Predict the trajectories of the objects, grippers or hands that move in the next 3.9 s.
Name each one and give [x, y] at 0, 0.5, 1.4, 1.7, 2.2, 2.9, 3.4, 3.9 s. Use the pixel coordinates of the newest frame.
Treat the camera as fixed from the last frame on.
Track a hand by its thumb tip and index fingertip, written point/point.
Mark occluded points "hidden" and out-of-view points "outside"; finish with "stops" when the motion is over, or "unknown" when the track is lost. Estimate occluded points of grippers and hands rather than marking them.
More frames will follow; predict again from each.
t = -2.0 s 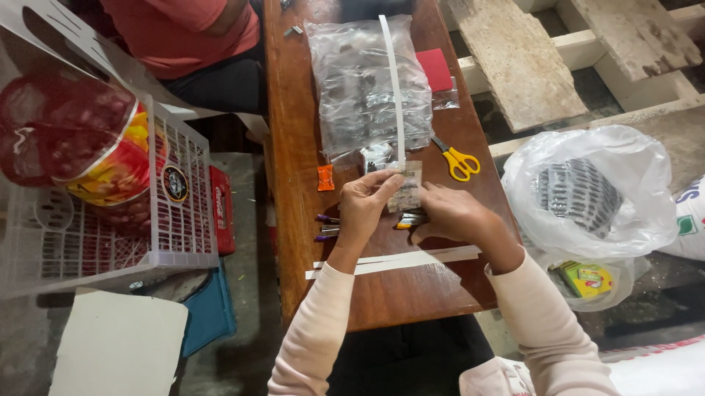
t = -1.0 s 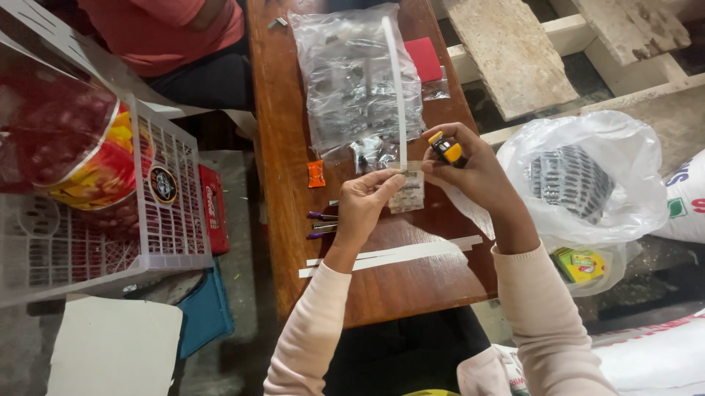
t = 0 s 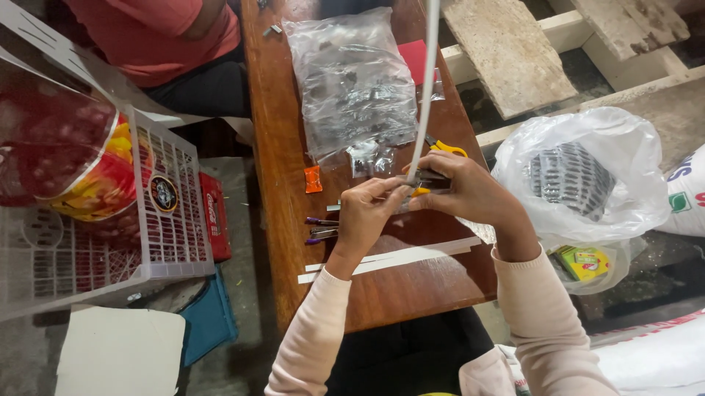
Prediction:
yellow and black stapler: [426, 183] [423, 185] [416, 180] [417, 182] [419, 222] stops
white paper strip with small packets attached: [416, 160] [430, 163] [433, 156] [389, 153] [320, 139] [321, 138] [353, 146] [342, 143]
left hand: [409, 190]/[407, 180] [409, 193]/[408, 181] [398, 190]/[399, 179] [380, 177]/[382, 174] [329, 155]/[322, 147] [327, 157]/[321, 149] [358, 167]/[349, 156] [347, 163]/[341, 154]
right hand: [408, 211]/[413, 176] [405, 212]/[408, 179] [396, 198]/[400, 178] [404, 202]/[411, 176] [390, 167]/[390, 159] [379, 171]/[384, 153] [374, 174]/[376, 160] [402, 150]/[401, 143]

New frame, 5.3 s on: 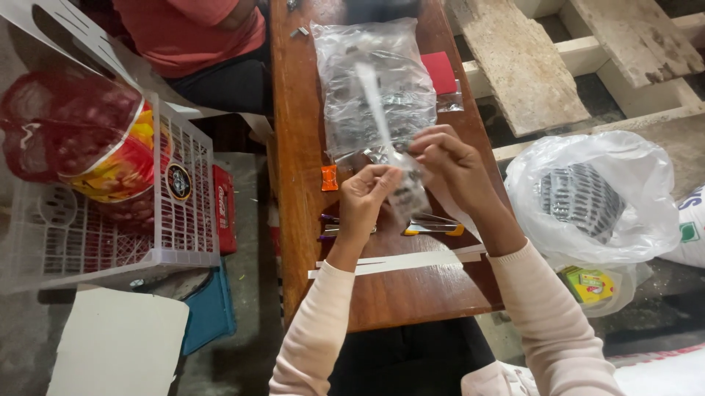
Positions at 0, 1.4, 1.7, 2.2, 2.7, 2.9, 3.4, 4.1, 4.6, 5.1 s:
right hand: [423, 148]/[412, 147] [420, 159]/[420, 163] [420, 161]/[420, 164] [415, 160]/[416, 163] [415, 165]/[416, 166] [424, 156]/[410, 163] [433, 171]/[425, 169] [421, 172]/[418, 165] [417, 169]/[417, 168] [421, 168]/[421, 163]

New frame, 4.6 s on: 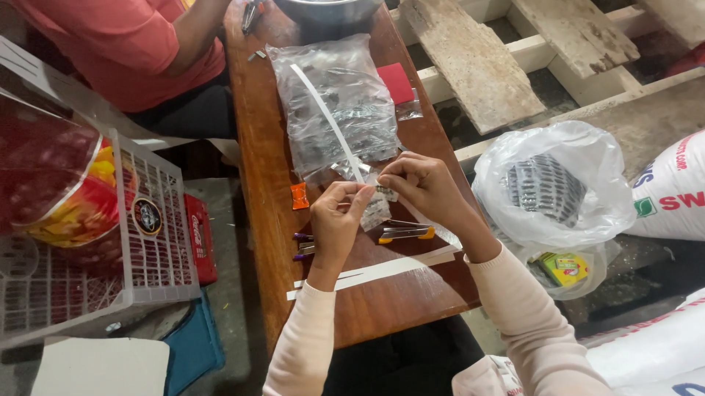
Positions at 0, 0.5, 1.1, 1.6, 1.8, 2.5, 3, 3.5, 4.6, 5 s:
white paper strip with small packets attached: [357, 172] [357, 171] [379, 172] [391, 164] [391, 163] [384, 166] [383, 166] [377, 169] stops
small clear packet with dark contents: [377, 185] [376, 184] [393, 176] [391, 187] [391, 186] [381, 186] stops
left hand: [370, 189]/[368, 189] [372, 189]/[368, 186] [382, 205]/[359, 162] [388, 213]/[369, 165] [385, 214]/[369, 166] [384, 196]/[381, 184] [375, 191]/[377, 189] [371, 187]/[374, 184] [373, 188]/[369, 182] [377, 188]/[373, 182]
right hand: [379, 180]/[378, 179] [382, 179]/[381, 174] [397, 163]/[399, 165] [392, 172]/[392, 176] [395, 171]/[392, 174] [384, 172]/[383, 173] [381, 178]/[383, 175] [378, 183]/[381, 183] [391, 176]/[387, 175] [386, 178]/[386, 175]

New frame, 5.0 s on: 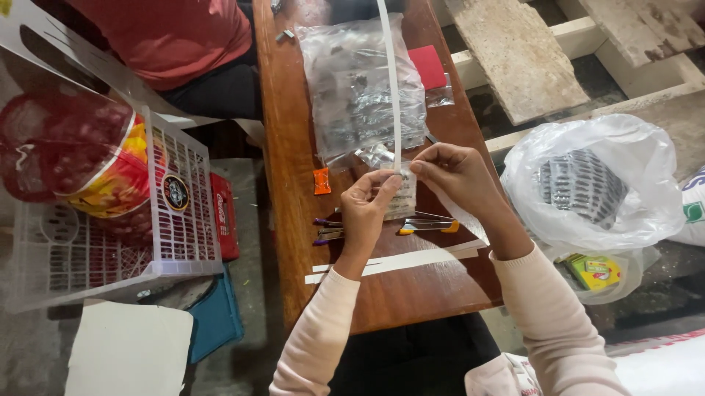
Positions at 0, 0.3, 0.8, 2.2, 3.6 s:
yellow and black stapler: [428, 224] [428, 224] [428, 224] [439, 214] [437, 186]
white paper strip with small packets attached: [398, 156] [398, 156] [396, 156] [403, 155] [436, 166]
small clear packet with dark contents: [403, 178] [402, 178] [402, 178] [407, 182] [416, 194]
left hand: [401, 177]/[397, 171] [404, 179]/[398, 172] [400, 179]/[396, 172] [406, 181]/[402, 173] [422, 194]/[421, 182]
right hand: [412, 167]/[412, 164] [413, 166]/[410, 163] [417, 163]/[415, 159] [432, 219]/[430, 206] [417, 215]/[423, 182]

